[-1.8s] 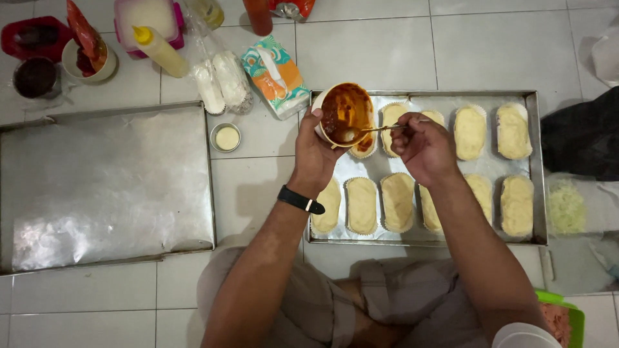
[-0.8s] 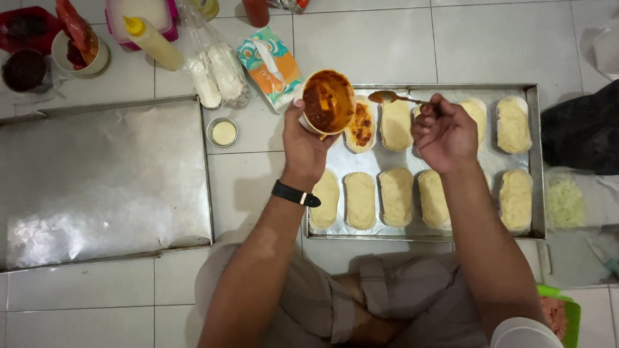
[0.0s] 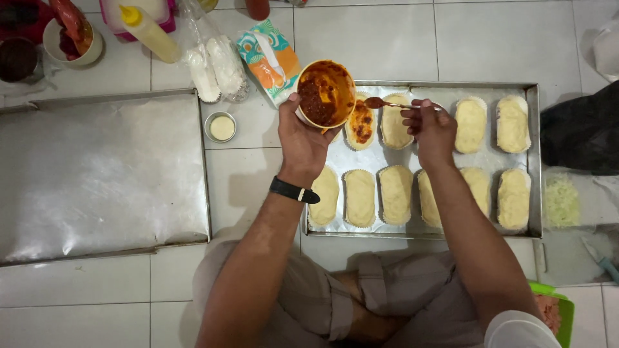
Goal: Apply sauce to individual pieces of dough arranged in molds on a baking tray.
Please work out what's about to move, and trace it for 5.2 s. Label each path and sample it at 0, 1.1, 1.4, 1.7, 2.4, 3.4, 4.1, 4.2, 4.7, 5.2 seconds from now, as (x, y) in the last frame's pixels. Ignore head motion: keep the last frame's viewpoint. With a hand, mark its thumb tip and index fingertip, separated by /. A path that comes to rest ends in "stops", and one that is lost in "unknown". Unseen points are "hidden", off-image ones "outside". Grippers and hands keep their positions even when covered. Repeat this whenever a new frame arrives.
paper cup of red sauce: (325, 95) (328, 94) (331, 94) (329, 93) (330, 95) (332, 97) (342, 106) (346, 109) (351, 114) (347, 108)
metal spoon: (399, 105) (386, 121) (385, 111) (384, 124) (381, 130) (391, 140) (434, 100) (426, 108) (399, 126) (385, 127)
left hand: (292, 97)/(314, 82) (296, 95)/(318, 84) (298, 95)/(320, 84) (296, 96)/(318, 84) (297, 97)/(321, 85) (300, 98)/(324, 85) (312, 103)/(328, 93) (318, 106)/(331, 94) (329, 109)/(335, 89) (322, 109)/(327, 87)
right hand: (427, 101)/(415, 105) (396, 119)/(395, 120) (393, 115)/(391, 111) (388, 127)/(389, 124) (386, 133)/(384, 128) (405, 136)/(397, 135) (485, 102)/(470, 104) (480, 108)/(465, 107) (429, 123)/(416, 121) (417, 125)/(404, 124)

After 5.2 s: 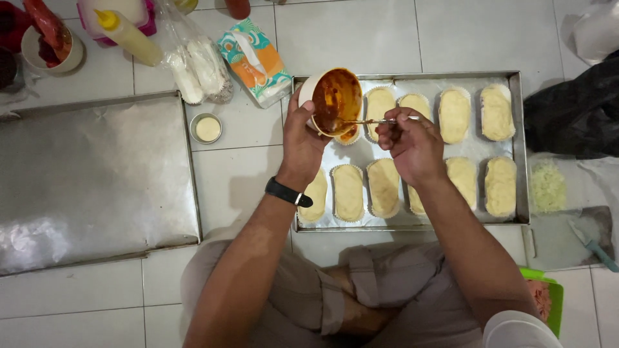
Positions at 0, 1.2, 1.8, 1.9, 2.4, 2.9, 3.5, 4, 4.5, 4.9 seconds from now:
metal spoon: (372, 121) (421, 99) (406, 110) (409, 113) (406, 109) (406, 104) (407, 113) (410, 119) (420, 116) (430, 94)
left hand: (307, 105)/(312, 82) (291, 101)/(311, 87) (290, 100)/(313, 85) (290, 99)/(311, 84) (290, 100)/(311, 85) (291, 100)/(312, 86) (291, 99)/(311, 84) (292, 100)/(311, 86) (294, 101)/(316, 87) (302, 104)/(311, 92)
right hand: (405, 117)/(392, 117) (451, 96)/(441, 94) (437, 106)/(431, 104) (439, 109)/(431, 107) (438, 105)/(430, 103) (438, 103)/(430, 100) (440, 108)/(432, 107) (444, 112)/(434, 111) (449, 111)/(440, 108) (471, 97)/(466, 90)

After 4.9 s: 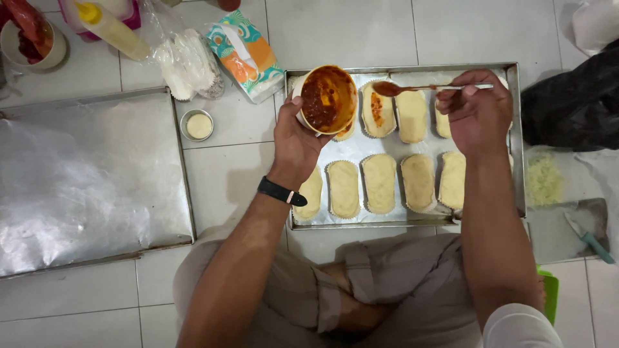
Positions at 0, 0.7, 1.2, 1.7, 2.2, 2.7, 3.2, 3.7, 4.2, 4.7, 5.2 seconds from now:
paper cup of red sauce: (326, 100) (339, 105) (337, 104) (329, 99) stops
metal spoon: (427, 88) (382, 110) (365, 116) (396, 91) (414, 89) (404, 94) (405, 89) (399, 96) (394, 102) (397, 97) (400, 89)
left hand: (296, 100)/(306, 86) (316, 106)/(316, 80) (314, 105)/(316, 79) (300, 99)/(308, 79) stops
right hand: (470, 91)/(465, 83) (415, 98)/(407, 99) (395, 106)/(388, 108) (427, 93)/(421, 94) (448, 87)/(442, 85) (431, 92)/(426, 91) (429, 87)/(424, 86) (426, 94)/(421, 93) (420, 96)/(415, 96) (423, 96)/(418, 95) (422, 89)/(419, 87)

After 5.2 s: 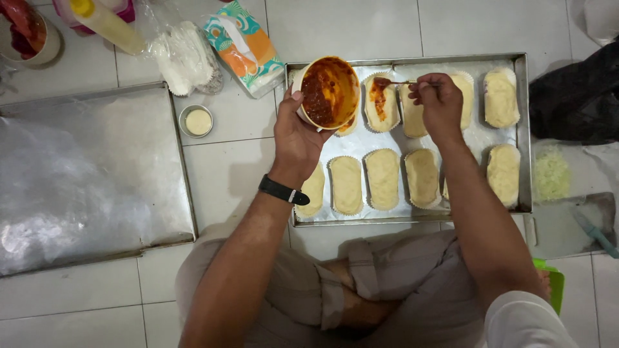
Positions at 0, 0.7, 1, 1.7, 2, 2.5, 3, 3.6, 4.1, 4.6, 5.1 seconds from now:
paper cup of red sauce: (328, 93) (327, 94) (327, 93) (325, 94) (325, 93) (328, 96) (328, 95) (344, 104) (344, 103) (337, 100) (326, 95)
metal spoon: (402, 83) (415, 89) (411, 99) (411, 113) (414, 112) (421, 106) (424, 104) (397, 104) (385, 116) (383, 111) (415, 97)
left hand: (297, 94)/(310, 76) (296, 94)/(309, 78) (296, 95)/(311, 76) (293, 95)/(308, 79) (294, 95)/(309, 76) (297, 97)/(310, 80) (297, 96)/(311, 79) (315, 104)/(322, 78) (318, 104)/(323, 76) (308, 97)/(320, 79) (296, 96)/(313, 80)
right hand: (425, 83)/(422, 81) (444, 87)/(441, 85) (438, 96)/(433, 94) (444, 108)/(439, 105) (440, 114)/(435, 110) (442, 110)/(440, 104) (443, 107)/(437, 102) (436, 102)/(428, 101) (419, 106)/(408, 109) (418, 107)/(409, 107) (452, 90)/(443, 92)

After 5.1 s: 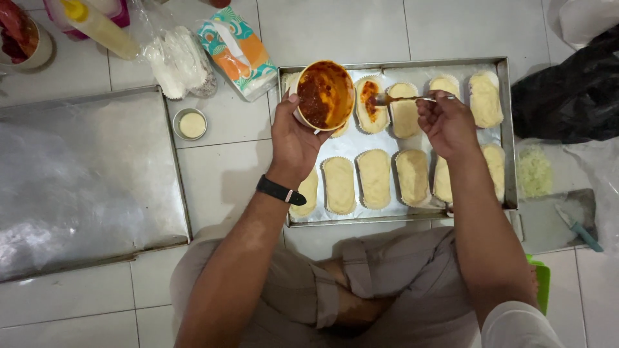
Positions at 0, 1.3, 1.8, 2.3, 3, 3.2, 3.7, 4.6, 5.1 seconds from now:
metal spoon: (408, 99) (392, 106) (392, 106) (403, 109) (405, 110) (414, 98) (406, 106) (406, 111) (406, 111)
right hand: (444, 92)/(436, 94) (423, 97)/(416, 97) (431, 98)/(422, 98) (440, 98)/(431, 100) (432, 100)/(425, 101) (444, 95)/(436, 93) (440, 98)/(431, 97) (437, 100)/(430, 102) (439, 101)/(432, 103)

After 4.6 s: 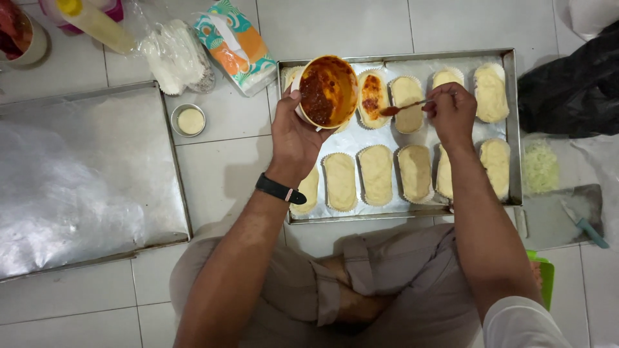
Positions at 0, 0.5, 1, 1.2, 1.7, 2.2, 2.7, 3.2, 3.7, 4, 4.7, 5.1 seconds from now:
metal spoon: (409, 105) (408, 105) (404, 95) (398, 97) (401, 100) (400, 88) (405, 85) (415, 84) (409, 102) (406, 83) (381, 90) (380, 90)
right hand: (440, 94)/(433, 96) (442, 95)/(435, 97) (432, 91)/(424, 91) (420, 94)/(414, 93) (426, 95)/(417, 92) (422, 90)/(416, 85) (432, 85)/(426, 81) (441, 83)/(436, 81) (443, 93)/(437, 93) (429, 83)/(425, 83) (396, 86)/(394, 87) (390, 90)/(391, 86)

